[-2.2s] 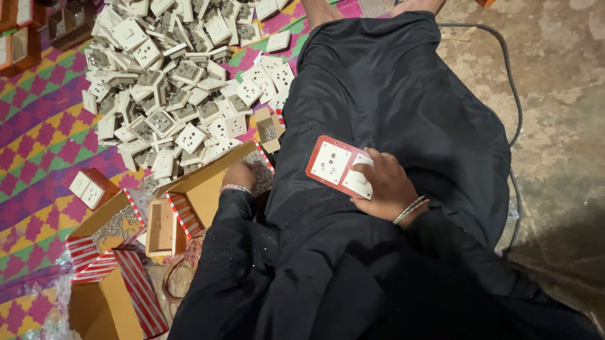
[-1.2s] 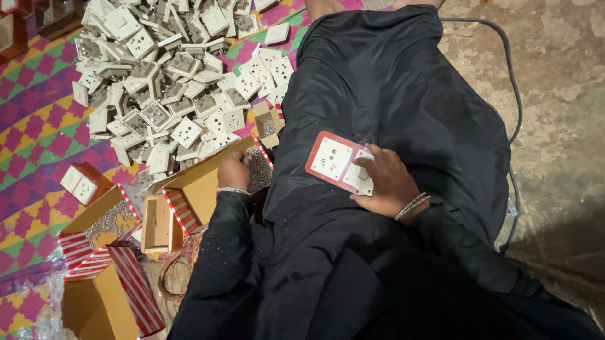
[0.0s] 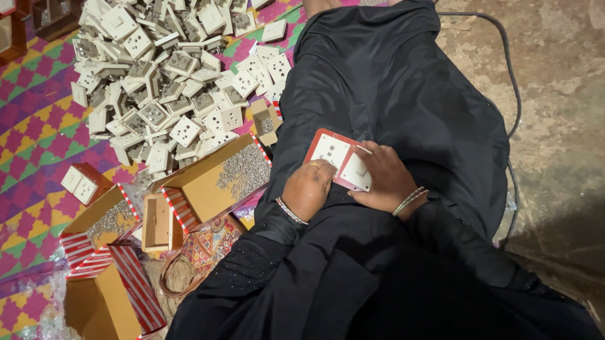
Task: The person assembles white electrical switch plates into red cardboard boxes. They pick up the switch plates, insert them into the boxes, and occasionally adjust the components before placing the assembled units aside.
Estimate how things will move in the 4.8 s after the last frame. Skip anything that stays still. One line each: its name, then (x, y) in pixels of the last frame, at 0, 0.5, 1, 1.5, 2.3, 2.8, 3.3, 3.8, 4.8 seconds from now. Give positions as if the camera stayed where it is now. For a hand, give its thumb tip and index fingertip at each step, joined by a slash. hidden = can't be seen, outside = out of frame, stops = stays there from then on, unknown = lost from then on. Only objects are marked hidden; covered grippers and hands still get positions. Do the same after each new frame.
red switch board with white socket and switch: (343, 161) (343, 161) (341, 159) (345, 152) (346, 158) (363, 149) (361, 141) (365, 144) (363, 151)
left hand: (331, 175)/(334, 170) (328, 182)/(333, 173) (323, 175)/(318, 175) (336, 170)/(335, 177) (332, 167)/(334, 171) (270, 135)/(269, 134) (271, 137)/(267, 132) (263, 118)/(262, 118) (355, 137)/(357, 134)
right hand: (354, 194)/(354, 147) (354, 194)/(355, 147) (351, 191)/(356, 145) (350, 189)/(348, 153) (354, 188)/(350, 161) (381, 156)/(369, 142) (380, 147)/(365, 136) stops

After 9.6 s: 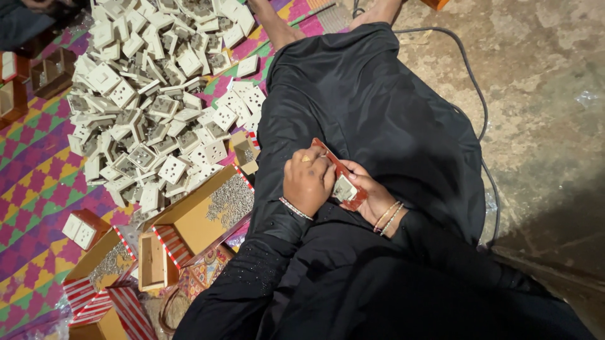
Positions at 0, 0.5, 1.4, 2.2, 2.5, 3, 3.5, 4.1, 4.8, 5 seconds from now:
left hand: (332, 167)/(330, 162) (332, 166)/(329, 161) (331, 170)/(330, 165) (331, 171)/(330, 164) (325, 175)/(331, 168) (324, 180)/(330, 172) (239, 177)/(237, 172) (259, 181)/(258, 176) (255, 178)/(255, 174) (257, 186)/(255, 185)

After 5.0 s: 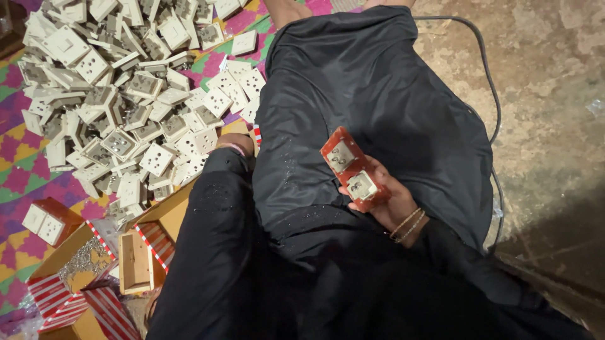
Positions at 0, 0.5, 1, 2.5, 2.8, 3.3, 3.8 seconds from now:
left hand: (247, 166)/(244, 164) (247, 151)/(248, 146) (246, 163)/(244, 156) (337, 177)/(332, 177) (339, 175)/(333, 175) (342, 181)/(342, 172) (337, 171)/(333, 170)

